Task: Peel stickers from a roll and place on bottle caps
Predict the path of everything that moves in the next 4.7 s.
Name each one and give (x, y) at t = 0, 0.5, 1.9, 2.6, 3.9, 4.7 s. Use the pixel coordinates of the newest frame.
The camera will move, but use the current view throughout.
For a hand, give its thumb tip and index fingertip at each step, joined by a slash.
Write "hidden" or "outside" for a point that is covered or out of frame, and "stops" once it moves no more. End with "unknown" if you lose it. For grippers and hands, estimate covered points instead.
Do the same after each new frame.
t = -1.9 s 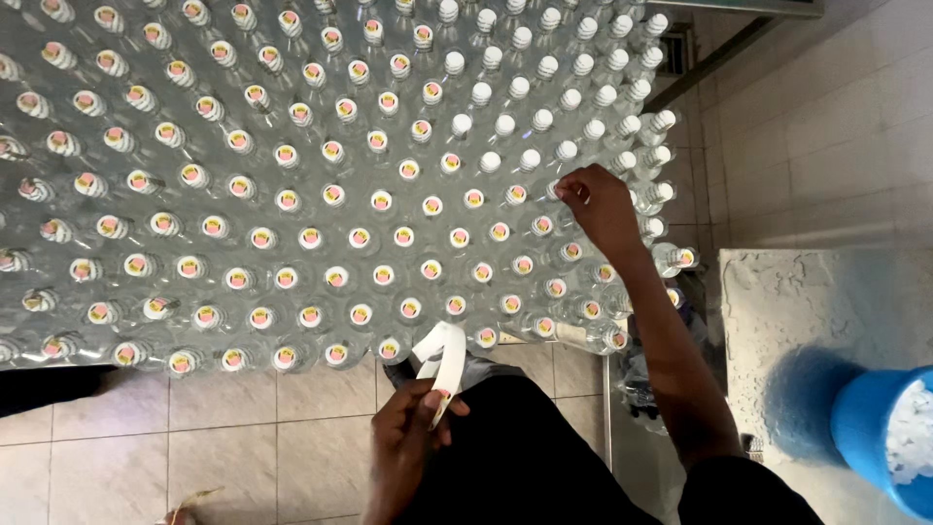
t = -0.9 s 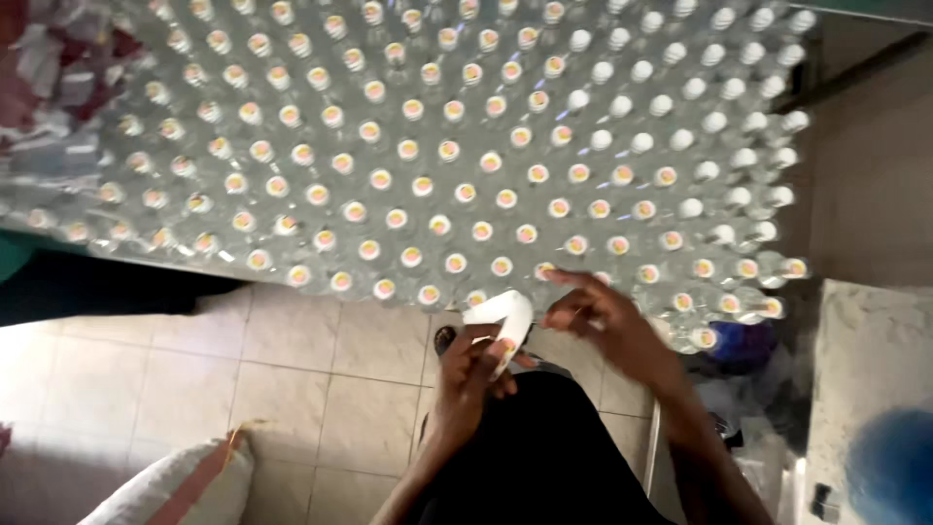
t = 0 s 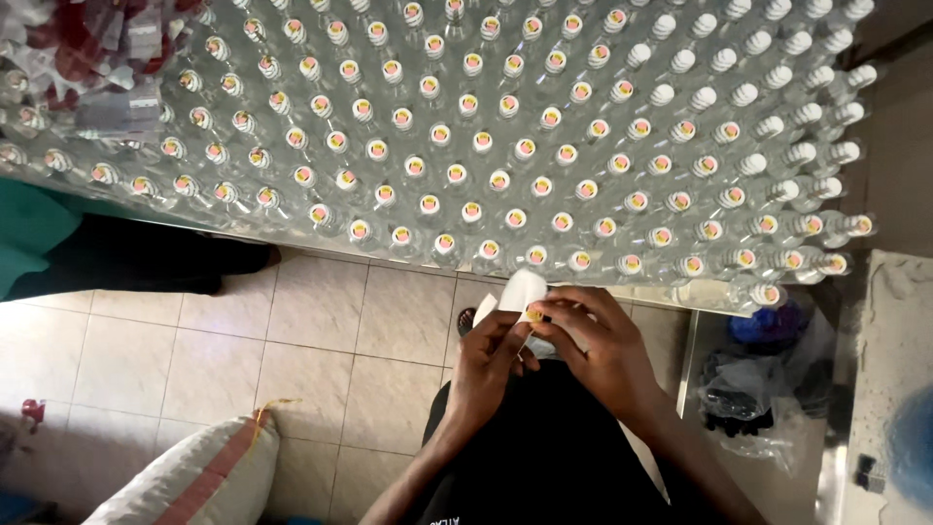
white sticker backing strip: (522, 302) (497, 324) (629, 272) (626, 270) (560, 276) (532, 318)
round pink and yellow sticker: (535, 312) (542, 327) (763, 154) (750, 162) stops
round pink and yellow sticker: hidden hidden hidden hidden (554, 305) (579, 329)
left hand: (524, 328)/(533, 322) (537, 335)/(543, 332) (622, 297)/(628, 307) (615, 294)/(619, 306) (542, 317)/(553, 315) (578, 334)/(587, 336)
right hand: (533, 322)/(533, 302) (553, 326)/(545, 321) (768, 154)/(762, 157) (760, 171)/(748, 168) (572, 307)/(573, 296) (593, 324)/(591, 328)

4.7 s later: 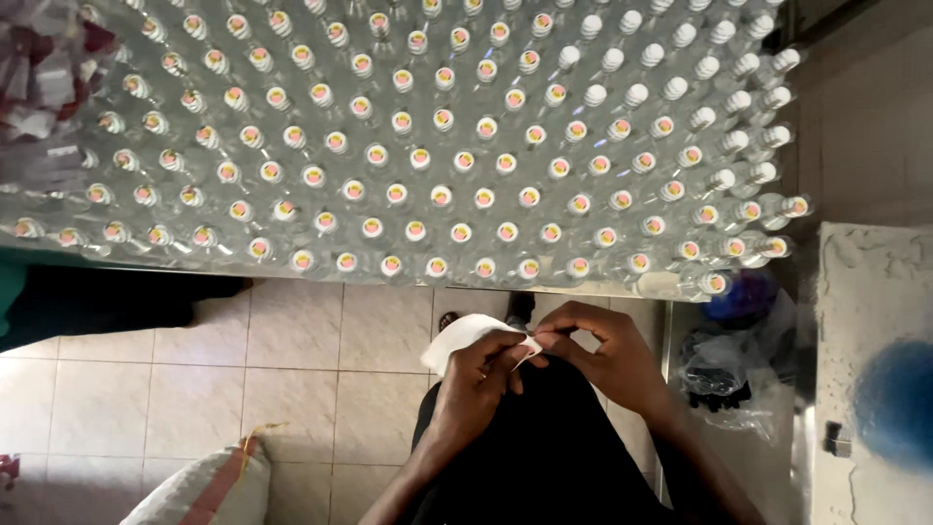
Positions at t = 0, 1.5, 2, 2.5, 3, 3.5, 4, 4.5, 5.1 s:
white sticker backing strip: (481, 335) (616, 269) (608, 274) (579, 271) (544, 281) (499, 304) (520, 312) (576, 292) (639, 266)
round pink and yellow sticker: (531, 341) (741, 138) stops
round pink and yellow sticker: hidden hidden hidden hidden (536, 319) (499, 338) (549, 321) (798, 193) (775, 164)
left hand: (528, 348)/(538, 348) (613, 293)/(616, 302) (597, 299)/(602, 307) (570, 295)/(572, 290) (525, 330)/(533, 326) (495, 344)/(504, 339) (513, 351)/(519, 348) (563, 318)/(567, 325) (633, 286)/(636, 296)
right hand: (541, 336)/(540, 340) (740, 137)/(742, 140) (761, 137)/(745, 135) (608, 285)/(599, 242) (548, 296)/(549, 274) (507, 348)/(504, 337) (559, 320)/(557, 324) (801, 191)/(799, 197) (775, 166)/(776, 171)

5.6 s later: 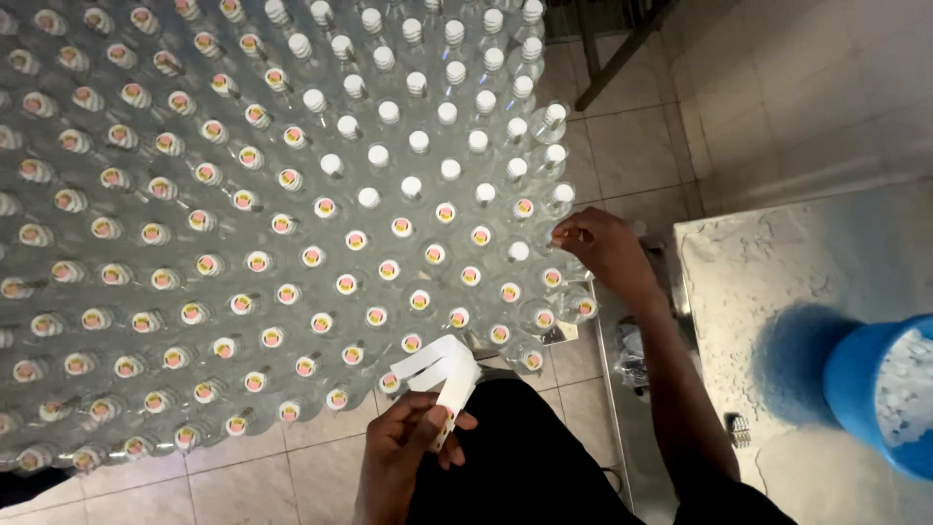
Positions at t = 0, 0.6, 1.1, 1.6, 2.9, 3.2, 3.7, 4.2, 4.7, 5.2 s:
white sticker backing strip: (452, 376) (444, 369) (372, 366) (277, 373) (341, 342) (349, 334) (354, 328) (352, 337) (345, 350) (313, 364)
round pink and yellow sticker: hidden hidden hidden (296, 384) (571, 185) (567, 183) (562, 189) (563, 188) (543, 206) (543, 206)
left hand: (443, 405)/(453, 411) (432, 393)/(445, 395) (348, 423)/(378, 396) (276, 414)/(305, 389) (323, 359)/(348, 357) (338, 357)/(359, 358) (349, 358)/(369, 359) (345, 369)/(368, 369) (349, 379)/(363, 385) (305, 404)/(328, 390)
right hand: (553, 242)/(557, 239) (564, 246)/(554, 241) (365, 380)/(358, 346) (308, 385)/(306, 371) (573, 188)/(576, 184) (571, 181)/(573, 187) (563, 193)/(565, 194) (563, 186)/(574, 203) (374, 369)/(363, 319) (332, 364)/(334, 348)

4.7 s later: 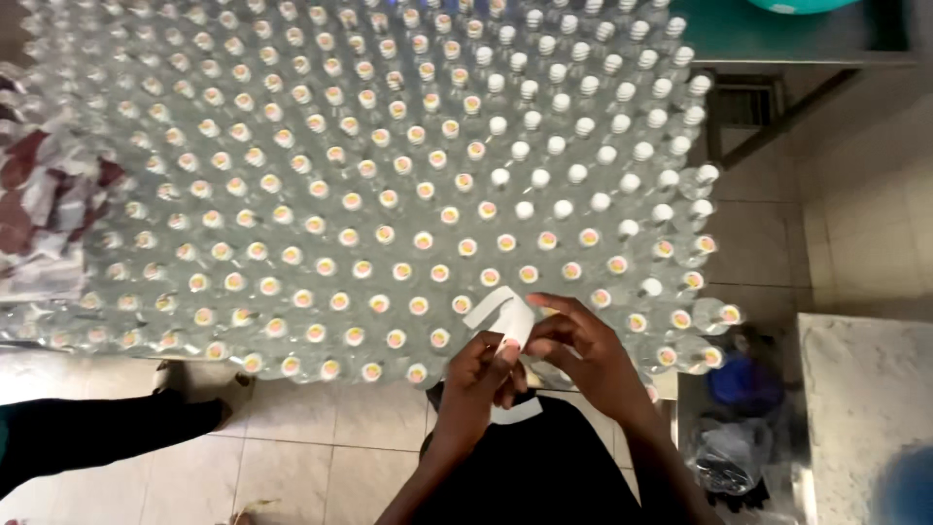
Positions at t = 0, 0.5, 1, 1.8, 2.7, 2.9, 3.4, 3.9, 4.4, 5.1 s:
white sticker backing strip: (510, 321) (484, 324) (469, 327) (484, 315) (485, 326) (469, 330) (468, 325) (466, 325) (448, 331) (426, 330)
round pink and yellow sticker: hidden (486, 341) (474, 348) (512, 350) (540, 208) (530, 190) (526, 206) stops
left hand: (512, 345)/(518, 355) (474, 354)/(488, 351) (472, 356)/(482, 351) (506, 358)/(521, 355) (472, 364)/(486, 359) (452, 365)/(468, 361) (449, 359)/(463, 362) (446, 358)/(459, 359) (443, 349)/(454, 344) (416, 368)/(428, 364)
right hand: (533, 343)/(529, 300) (501, 328)/(503, 316) (480, 360)/(481, 351) (518, 347)/(515, 355) (543, 206)/(546, 208) (537, 196)/(535, 198) (529, 206)/(533, 210) (534, 207)/(533, 211) (458, 336)/(459, 306) (419, 376)/(416, 359)

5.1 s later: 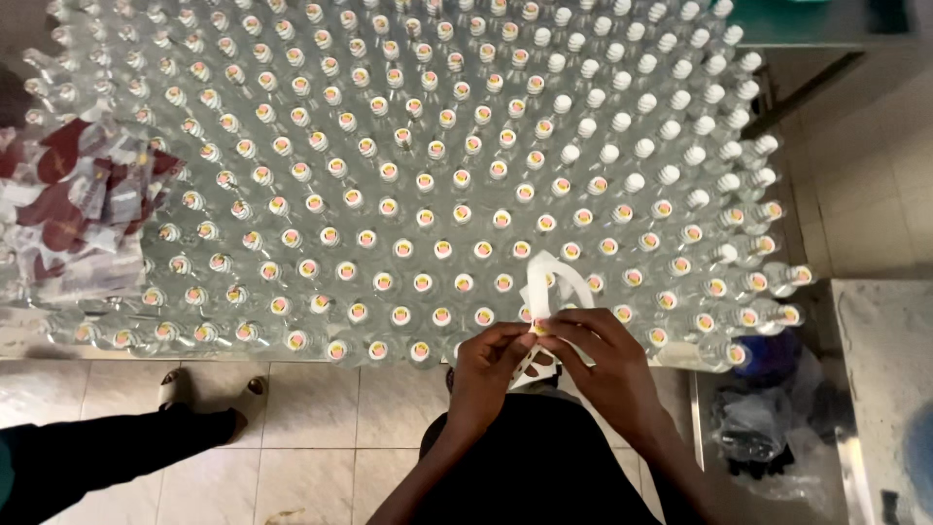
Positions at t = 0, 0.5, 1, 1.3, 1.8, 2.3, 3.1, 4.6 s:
white sticker backing strip: (542, 296) (541, 297) (549, 278) (553, 271) (557, 264) (544, 269) stops
round pink and yellow sticker: (541, 327) (556, 341) (665, 181) (642, 174) (632, 180) stops
round pink and yellow sticker: hidden hidden hidden hidden hidden hidden (548, 308) (678, 165)
left hand: (531, 336)/(538, 333) (547, 348)/(552, 347) (536, 316)/(538, 315) (546, 310)/(548, 308) (550, 303)/(556, 303) (543, 295)/(547, 296) (542, 325)/(547, 318) (541, 308)/(540, 306)
right hand: (546, 340)/(542, 323) (574, 339)/(568, 337) (666, 180)/(662, 182) (643, 174)/(642, 175) (633, 184)/(634, 182) (598, 270)/(585, 243) (560, 317)/(552, 300) (681, 162)/(680, 165)

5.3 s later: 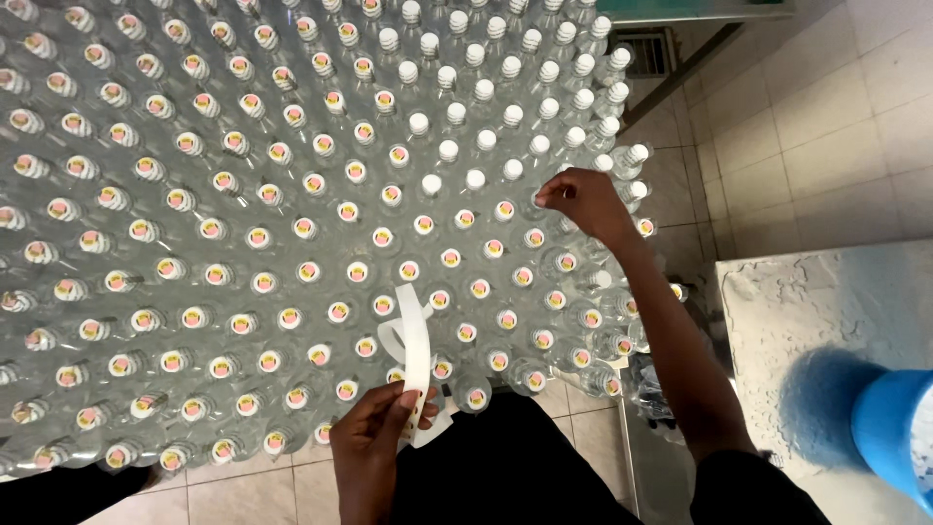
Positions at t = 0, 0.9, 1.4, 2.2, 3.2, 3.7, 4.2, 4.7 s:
white sticker backing strip: (414, 347) (399, 362) (391, 371) (376, 372) (396, 358) (416, 344) (441, 335) (442, 331)
round pink and yellow sticker: hidden hidden hidden (383, 424) (432, 405) (454, 372) (583, 219) (570, 221)
left hand: (410, 394)/(416, 387) (388, 413)/(397, 401) (388, 414)/(395, 399) (387, 429)/(395, 413) (426, 418)/(428, 407) (438, 402)/(440, 392) (439, 384)/(444, 379) (442, 381)/(446, 373)
right hand: (536, 201)/(539, 198) (556, 188)/(553, 188) (402, 389)/(403, 350) (381, 445)/(380, 434) (436, 405)/(431, 405) (459, 373)/(459, 377) (586, 223)/(585, 222) (572, 221)/(572, 224)

